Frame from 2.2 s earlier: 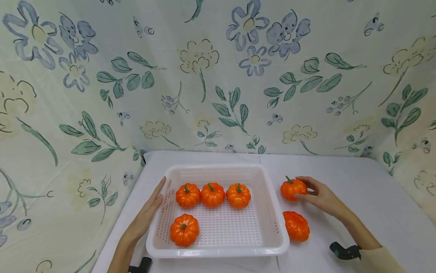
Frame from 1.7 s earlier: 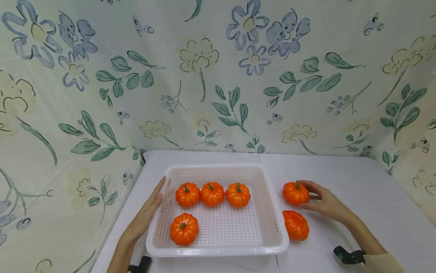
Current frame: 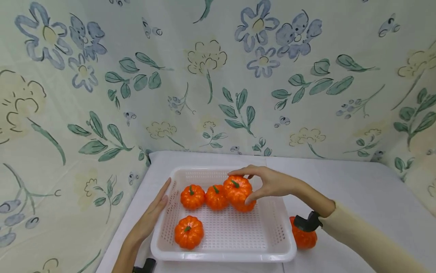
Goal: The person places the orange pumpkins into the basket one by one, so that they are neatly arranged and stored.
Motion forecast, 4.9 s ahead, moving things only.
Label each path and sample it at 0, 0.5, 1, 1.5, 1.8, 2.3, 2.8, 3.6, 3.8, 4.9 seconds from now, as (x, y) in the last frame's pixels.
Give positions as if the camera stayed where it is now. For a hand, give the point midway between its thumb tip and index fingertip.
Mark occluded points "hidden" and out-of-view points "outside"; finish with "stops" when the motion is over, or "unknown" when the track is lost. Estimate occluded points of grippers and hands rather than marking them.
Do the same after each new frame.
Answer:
small orange pumpkin: (238, 190) (218, 224) (218, 226) stops
small orange pumpkin: (303, 234) (303, 234) (303, 234) (303, 234) (303, 234) (303, 234) (303, 234) (307, 217) (309, 213) (307, 207)
right hand: (241, 189) (219, 221) (219, 226) (220, 228) (225, 220) (278, 189) (301, 218) (307, 211) (310, 207) (304, 202)

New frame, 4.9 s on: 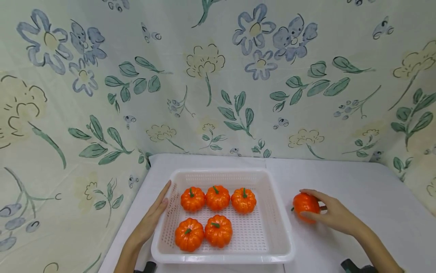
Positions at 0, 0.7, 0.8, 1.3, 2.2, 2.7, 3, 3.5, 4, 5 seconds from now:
small orange pumpkin: (307, 208) (311, 212) (315, 213) (313, 208) (316, 214) (315, 214) (314, 214) (309, 194) (284, 182) (248, 225)
right hand: (304, 203) (314, 207) (319, 210) (319, 207) (324, 216) (324, 213) (316, 211) (312, 192) (287, 180) (248, 226)

